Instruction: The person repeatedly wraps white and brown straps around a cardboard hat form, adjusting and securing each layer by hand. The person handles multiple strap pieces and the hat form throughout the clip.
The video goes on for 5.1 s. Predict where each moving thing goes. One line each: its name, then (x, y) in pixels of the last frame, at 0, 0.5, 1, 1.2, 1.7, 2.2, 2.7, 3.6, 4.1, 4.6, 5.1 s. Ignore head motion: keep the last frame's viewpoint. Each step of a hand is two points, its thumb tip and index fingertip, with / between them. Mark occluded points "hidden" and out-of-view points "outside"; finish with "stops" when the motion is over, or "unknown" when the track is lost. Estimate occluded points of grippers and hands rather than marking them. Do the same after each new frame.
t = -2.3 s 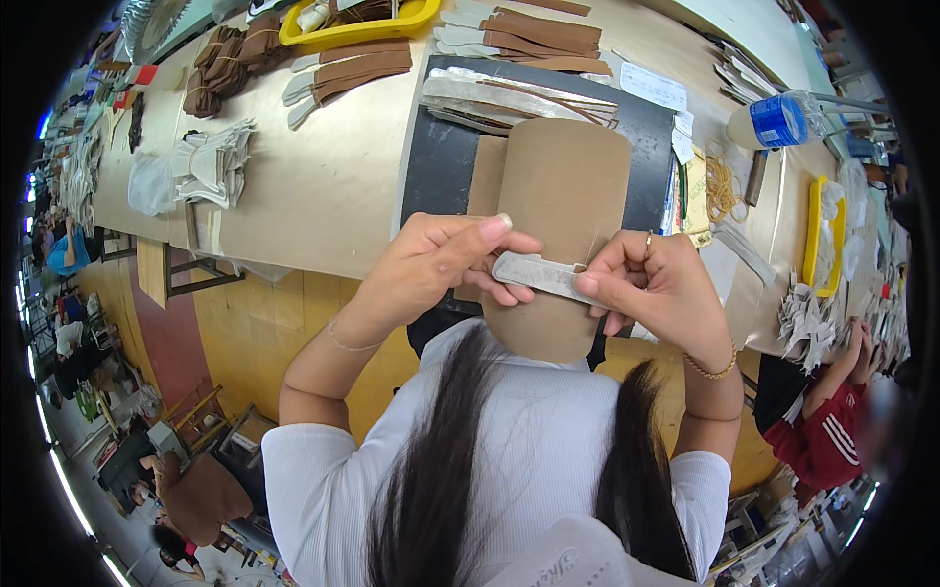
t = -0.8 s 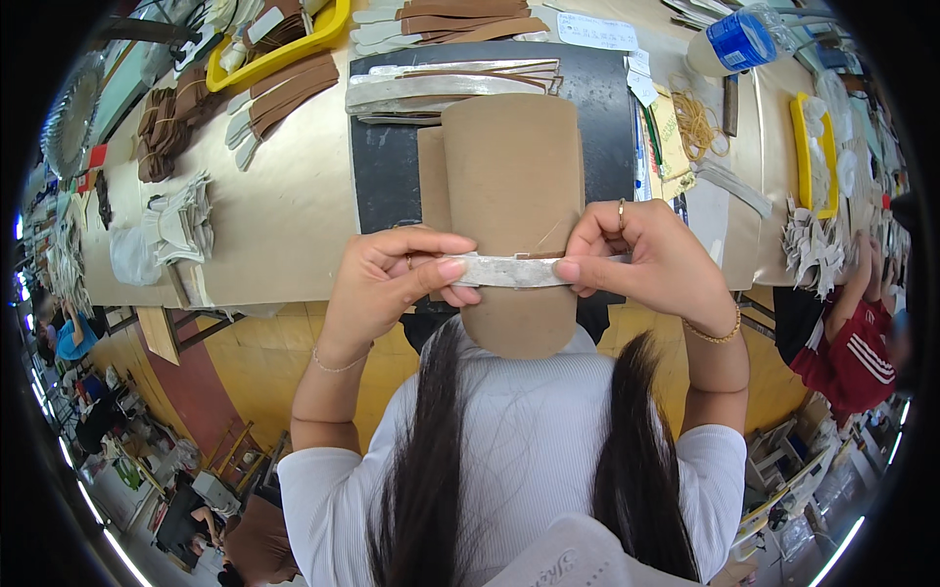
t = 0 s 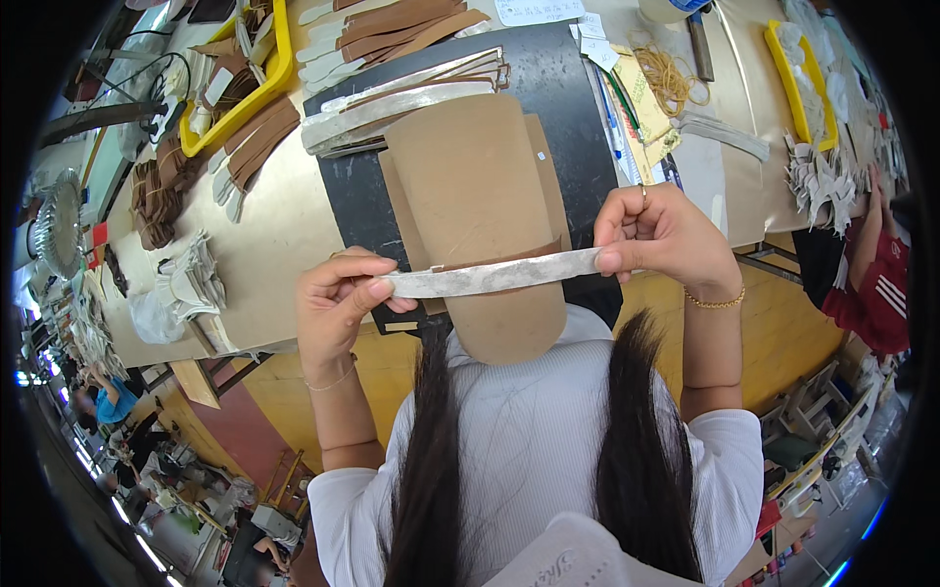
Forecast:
white lining strip: (499, 276) (486, 284) (472, 292) (471, 287) (463, 280) (485, 243) (472, 253) (478, 245) (499, 219) (501, 178) (419, 87)
brown strap with white tip: (507, 258) (490, 268) (488, 273) (487, 268) (484, 262) (490, 230) (552, 202) (490, 231) (502, 204) (476, 171) (407, 101)
left hand: (385, 286)/(390, 264) (398, 275)/(404, 255) (396, 273)/(398, 255) (390, 275)/(391, 256) (384, 278)/(384, 254) (405, 273)/(405, 249) (412, 273)/(381, 242) (409, 267)/(393, 233) (368, 256)/(366, 229) (361, 249)/(360, 206) (310, 122)/(314, 105)
right hand: (595, 261)/(603, 254) (570, 252)/(572, 251) (546, 255)/(552, 258) (554, 249)/(551, 260) (548, 238)/(546, 257) (599, 248)/(598, 182) (515, 365)/(470, 269) (619, 227)/(579, 168) (709, 144)/(636, 107) (670, 113)/(628, 75) (564, 19)/(543, 1)

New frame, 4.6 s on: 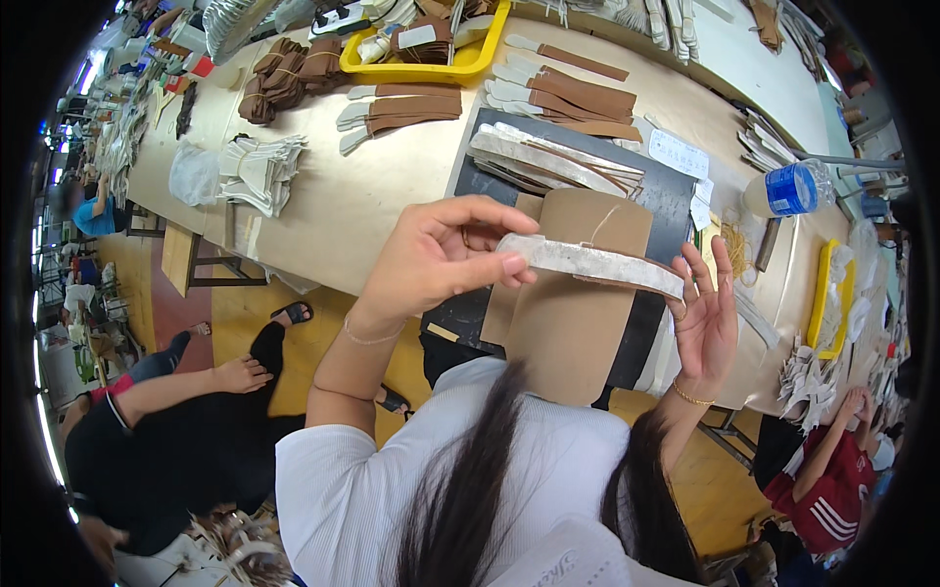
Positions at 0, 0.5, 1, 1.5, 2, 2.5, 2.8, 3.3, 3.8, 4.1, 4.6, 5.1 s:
white lining strip: (595, 264) (568, 159) (549, 164) hidden hidden hidden hidden hidden hidden hidden hidden hidden
brown strap with white tip: (599, 251) (568, 168) hidden hidden hidden hidden hidden hidden hidden hidden hidden hidden
white lining strip: hidden hidden hidden hidden hidden (751, 314) (747, 311) (775, 306) (705, 268) (606, 315) (583, 308) (583, 308)
brown strap with white tip: hidden hidden hidden hidden hidden (386, 74) (431, 26) (611, 329) (582, 308) (567, 317) (592, 296) (596, 299)
left hand: (515, 254)/(527, 224) (493, 130)/(497, 118) (353, 142)/(340, 136) (343, 116)/(328, 119) (344, 103)/(334, 106) (322, 58)/(323, 59) (318, 40)/(330, 12) (533, 274)/(539, 259) (528, 281)/(532, 260) (525, 249)/(549, 272) (541, 260)/(560, 276) (547, 295)/(563, 275)
right hand: (730, 280)/(715, 240) (700, 182)/(691, 158) (765, 280)/(758, 264) (776, 330)/(777, 320) (737, 319)/(743, 308) (736, 316)/(742, 317) (744, 319)/(747, 318) (775, 327)/(781, 313) (725, 301)/(728, 296) (652, 316)/(651, 322) (615, 312)/(622, 319) (618, 315)/(624, 320)

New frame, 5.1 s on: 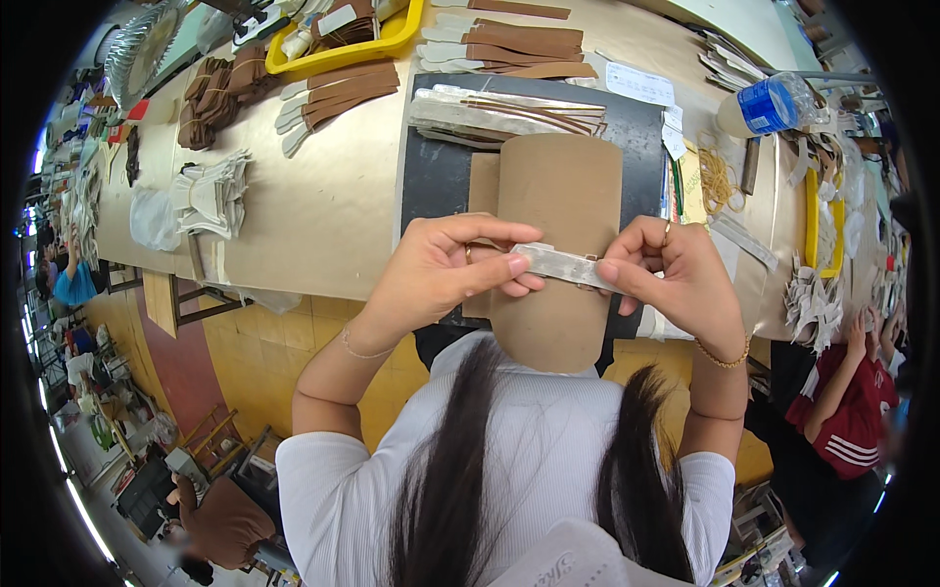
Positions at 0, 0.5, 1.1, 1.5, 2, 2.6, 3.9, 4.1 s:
white lining strip: (562, 266) (561, 270) (554, 271) (557, 273) (561, 275) (554, 283) (536, 277) (533, 276)
brown strap with white tip: (576, 254) (576, 257) (577, 260) (578, 262) (579, 264) (551, 272) (541, 264) (539, 263)
left hand: (520, 259)/(535, 234) (517, 259)/(529, 237) (502, 262)/(507, 227) (501, 261)/(489, 219) (490, 260)/(477, 210) (452, 253)/(433, 207) (463, 242)/(446, 197) (463, 244)/(446, 199)
right hand: (603, 268)/(611, 271) (602, 274)/(607, 271) (595, 272)/(598, 275) (592, 274)/(598, 276) (600, 287)/(612, 283) (618, 293)/(626, 300) (598, 271)/(592, 275) (594, 270)/(591, 275)

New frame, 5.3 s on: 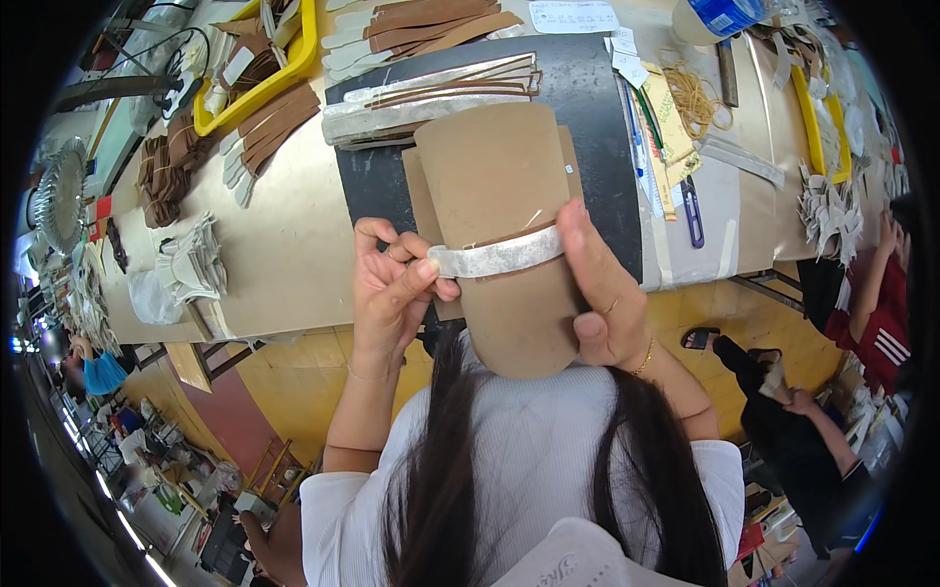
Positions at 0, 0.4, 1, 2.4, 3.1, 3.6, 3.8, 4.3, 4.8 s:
white lining strip: (502, 257) (504, 251) hidden hidden (460, 113) (432, 98) (416, 91) (429, 104) (430, 105)
brown strap with white tip: (505, 241) (511, 235) (561, 309) (495, 258) (467, 98) (428, 85) (409, 84) (420, 97) hidden
left hand: (427, 263)/(390, 233) (423, 261)/(399, 228) (369, 334)/(368, 332) (384, 333)/(386, 330) (308, 151)/(313, 123) (309, 139)/(312, 120) (306, 142)/(310, 124) (320, 149)/(325, 119) (253, 168)/(251, 155)
right hand: (577, 318)/(569, 217) (616, 235)/(606, 174) (695, 302)/(717, 303) (541, 309)/(535, 246) (674, 200)/(689, 168) (702, 176)/(699, 159) (700, 175)/(697, 161) (703, 179)/(700, 169) (737, 170)/(738, 157)

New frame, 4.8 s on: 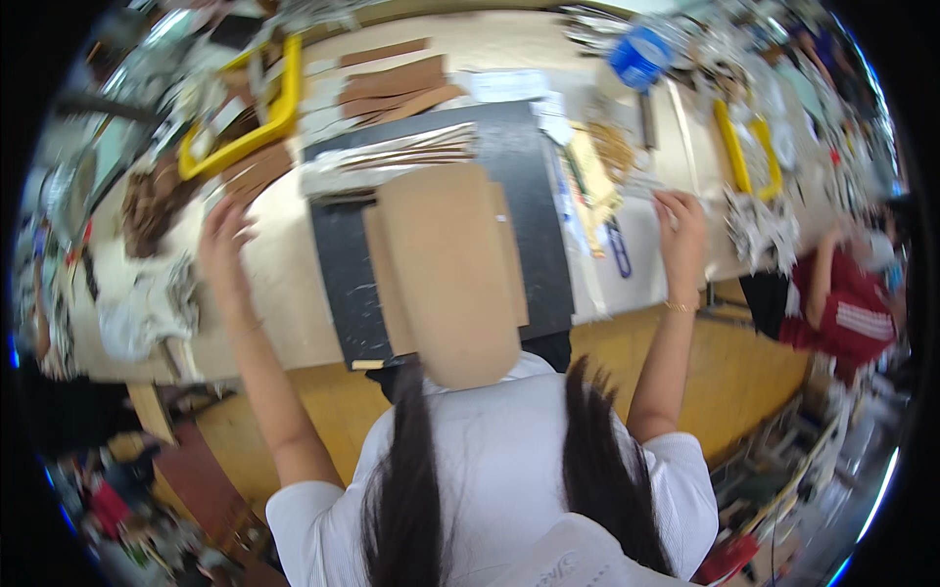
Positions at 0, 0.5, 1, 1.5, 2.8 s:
white lining strip: hidden hidden (692, 176) (690, 157) (441, 300)
brown strap with white tip: hidden hidden (248, 162) (212, 151) (478, 278)
left hand: (236, 210)/(234, 197) (197, 238)/(193, 227) (214, 186)/(205, 191) (180, 164)/(177, 162) (391, 291)/(416, 279)
right hand: (658, 206)/(659, 195) (651, 207)/(652, 196) (702, 188)/(702, 182) (702, 186)/(699, 169) (475, 286)/(487, 290)

